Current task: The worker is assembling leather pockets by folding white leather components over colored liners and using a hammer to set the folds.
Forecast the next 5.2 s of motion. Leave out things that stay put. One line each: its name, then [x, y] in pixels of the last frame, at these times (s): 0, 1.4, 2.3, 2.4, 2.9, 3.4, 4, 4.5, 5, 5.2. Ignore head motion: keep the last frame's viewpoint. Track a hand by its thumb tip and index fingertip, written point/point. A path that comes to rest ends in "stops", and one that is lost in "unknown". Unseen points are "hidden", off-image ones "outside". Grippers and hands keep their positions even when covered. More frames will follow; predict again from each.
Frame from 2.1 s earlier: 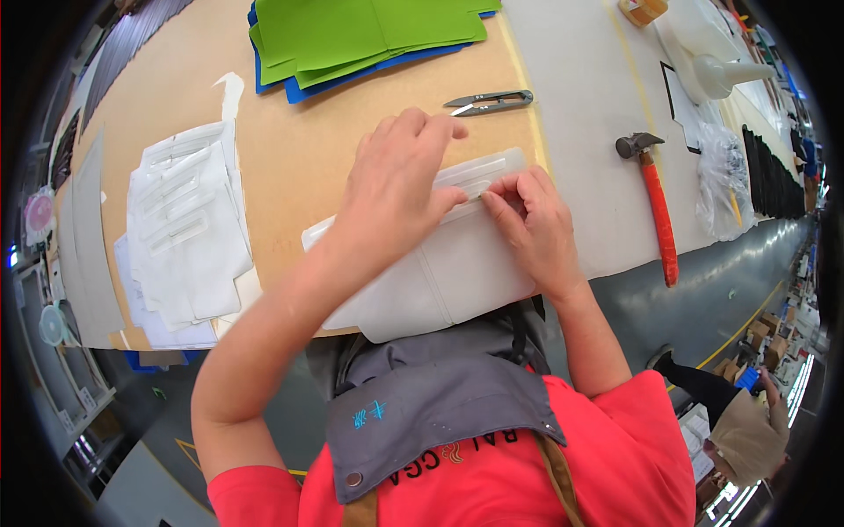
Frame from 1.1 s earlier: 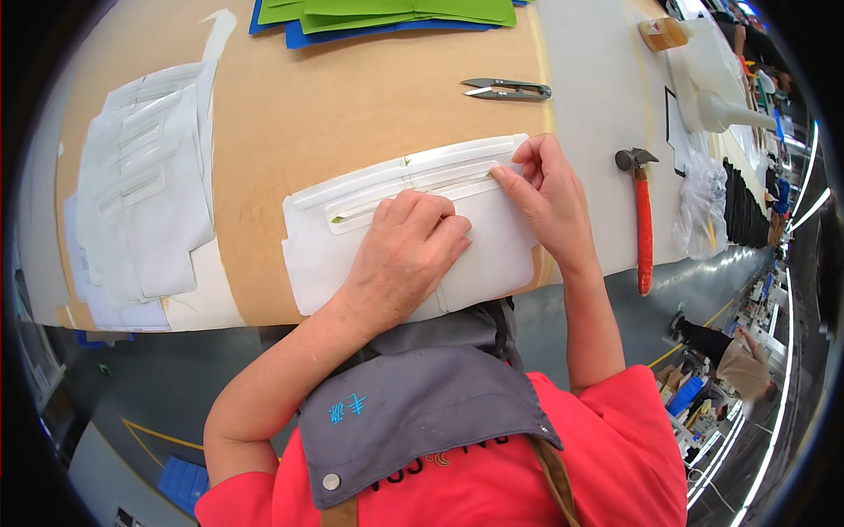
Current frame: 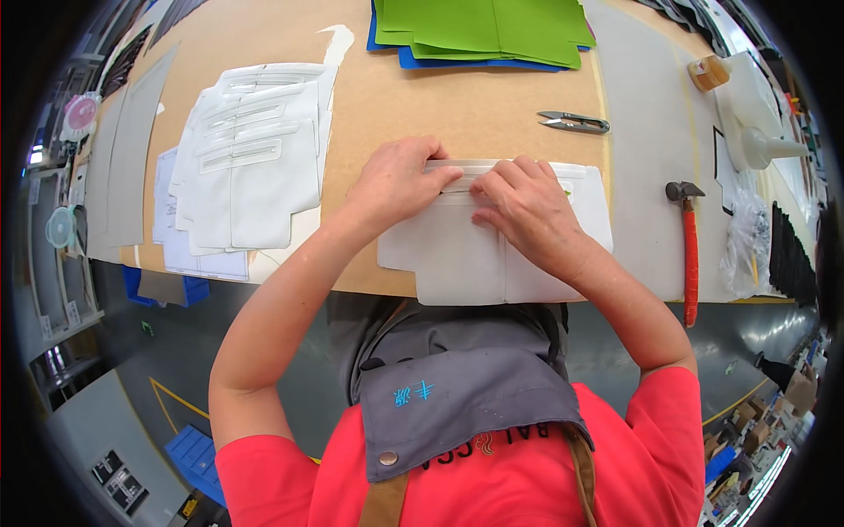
white leather panel with green-edged slot: [498, 233] [469, 230] stops
left hand: [452, 172]/[436, 170] [416, 199]/[419, 177] [420, 173]/[409, 169] [419, 174]/[408, 171] [421, 171]/[407, 169] [417, 172]/[401, 168] [413, 195]/[430, 172] [422, 206]/[442, 176] stops
right hand: [481, 215]/[487, 198] [465, 195]/[472, 185] [452, 187]/[445, 175] [455, 191]/[443, 177] [460, 198]/[443, 176] [459, 198]/[439, 176] [463, 190]/[451, 173] [476, 198]/[458, 180] [483, 196]/[477, 184] [489, 203]/[472, 187]

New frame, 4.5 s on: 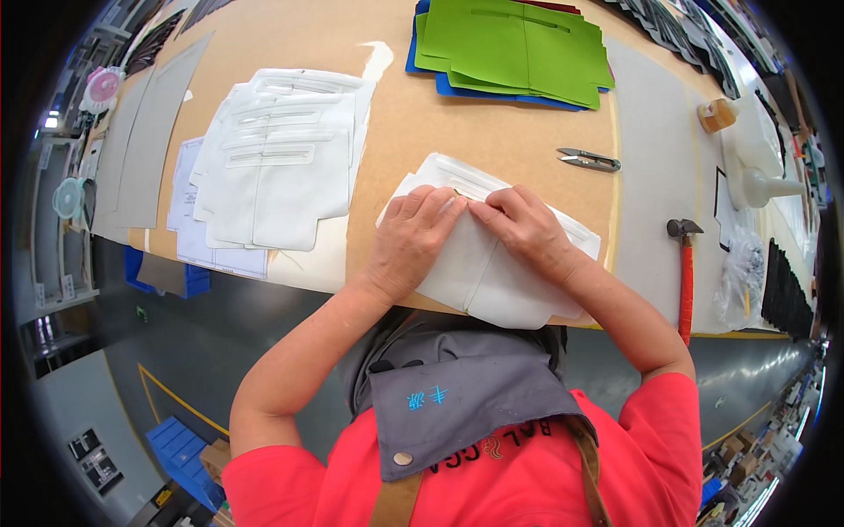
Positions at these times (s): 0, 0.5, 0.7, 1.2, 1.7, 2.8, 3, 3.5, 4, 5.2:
left hand: [442, 226]/[463, 199] [444, 228]/[463, 199] [445, 230]/[466, 202] [451, 238]/[471, 209] [454, 241]/[474, 214] [453, 247]/[475, 219] [452, 248]/[478, 221] [462, 257]/[486, 224] [463, 257]/[490, 229] [472, 270]/[498, 238]
right hand: [492, 222]/[477, 204] [499, 222]/[495, 209] [504, 228]/[490, 212] [502, 229]/[503, 215] [520, 254]/[524, 238] [517, 245]/[501, 229] [518, 249]/[500, 230] [517, 245]/[510, 230] [527, 251]/[512, 234] [530, 267]/[515, 241]

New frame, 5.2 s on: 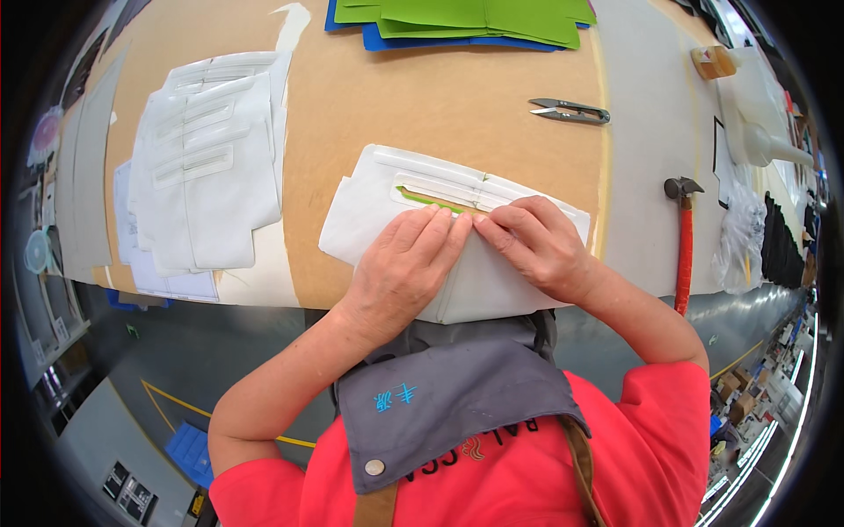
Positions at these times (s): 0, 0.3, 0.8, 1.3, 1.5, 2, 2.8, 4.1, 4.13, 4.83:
right hand: [507, 243]/[486, 216] [507, 242]/[487, 214] [508, 242]/[491, 216] [505, 235]/[493, 219] [501, 229]/[503, 219] [517, 245]/[525, 232] [512, 234]/[508, 222] [531, 243]/[510, 229] [531, 244]/[510, 229] [535, 251]/[518, 233]

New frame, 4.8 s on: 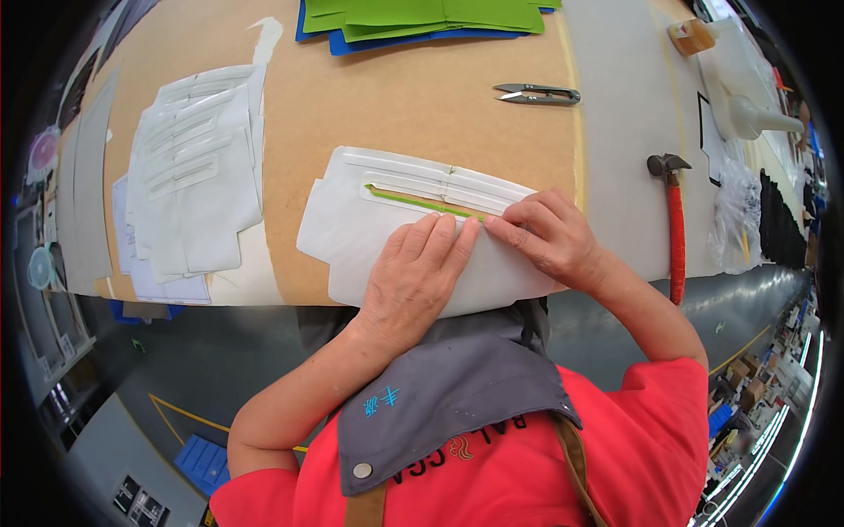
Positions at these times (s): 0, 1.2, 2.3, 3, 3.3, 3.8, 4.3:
white leather panel with green-edged slot: [433, 237] [432, 237] [429, 233] [398, 200] [396, 195] [408, 191] [466, 157]
black thread snips: [541, 95] [541, 95] [541, 95] [541, 95] [541, 95] [560, 78] [626, 90]
left hand: [443, 264]/[469, 217] [472, 274]/[498, 227] [466, 274]/[494, 231] [374, 243]/[402, 207] [378, 242]/[405, 204] [369, 212]/[401, 192] [366, 146]/[399, 139]
right hand: [516, 240]/[495, 221] [537, 248]/[522, 222] [537, 254]/[512, 234] [468, 204]/[438, 189] [467, 215]/[431, 197] [569, 106]/[556, 81] [441, 207]/[441, 199]

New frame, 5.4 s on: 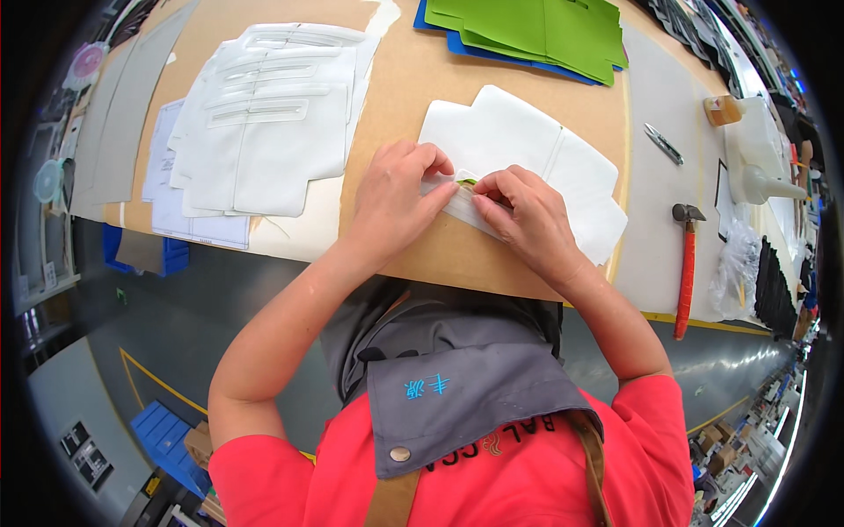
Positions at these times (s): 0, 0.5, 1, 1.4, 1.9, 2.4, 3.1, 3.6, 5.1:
left hand: [447, 185]/[439, 171] [450, 182]/[441, 175] [449, 184]/[436, 176] [442, 186]/[431, 175] [432, 192]/[441, 174] [433, 212]/[459, 186] [451, 231]/[472, 196] [450, 229]/[474, 194] [452, 252]/[487, 217]
right hand: [479, 202]/[487, 196] [479, 205]/[466, 189] [483, 218]/[471, 194] [481, 216]/[472, 196] [481, 214]/[467, 192] [495, 220]/[479, 195] [506, 223]/[496, 204] [510, 225]/[509, 213] [523, 249]/[511, 227]

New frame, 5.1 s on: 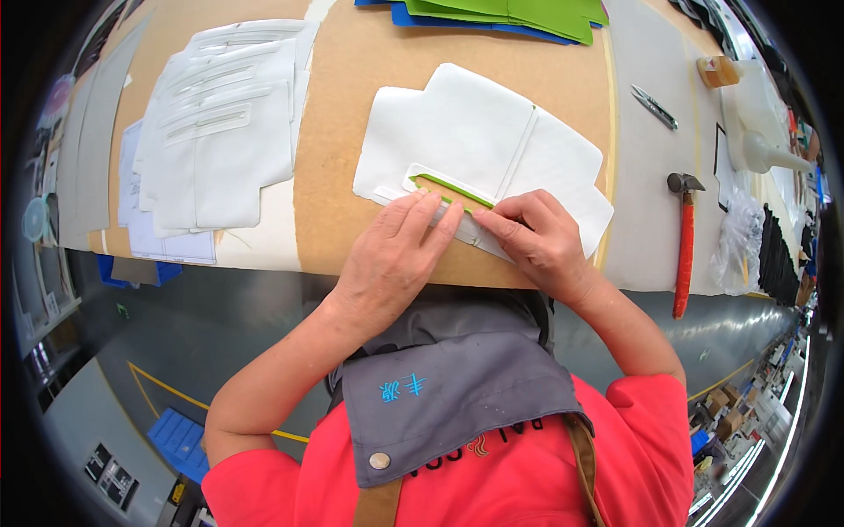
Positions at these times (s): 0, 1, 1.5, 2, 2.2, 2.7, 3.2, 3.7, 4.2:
left hand: [421, 242]/[455, 202] [439, 252]/[467, 211] [435, 253]/[472, 217] [431, 255]/[476, 220] [429, 255]/[476, 219] [427, 253]/[473, 219] [423, 253]/[476, 221] [433, 255]/[477, 219] [441, 259]/[482, 224]
right hand: [500, 231]/[483, 210] [512, 235]/[494, 216] [514, 252]/[494, 221] [515, 255]/[491, 221] [513, 253]/[492, 220] [512, 255]/[494, 224] [515, 252]/[499, 220] [512, 253]/[498, 226] [516, 256]/[498, 228]

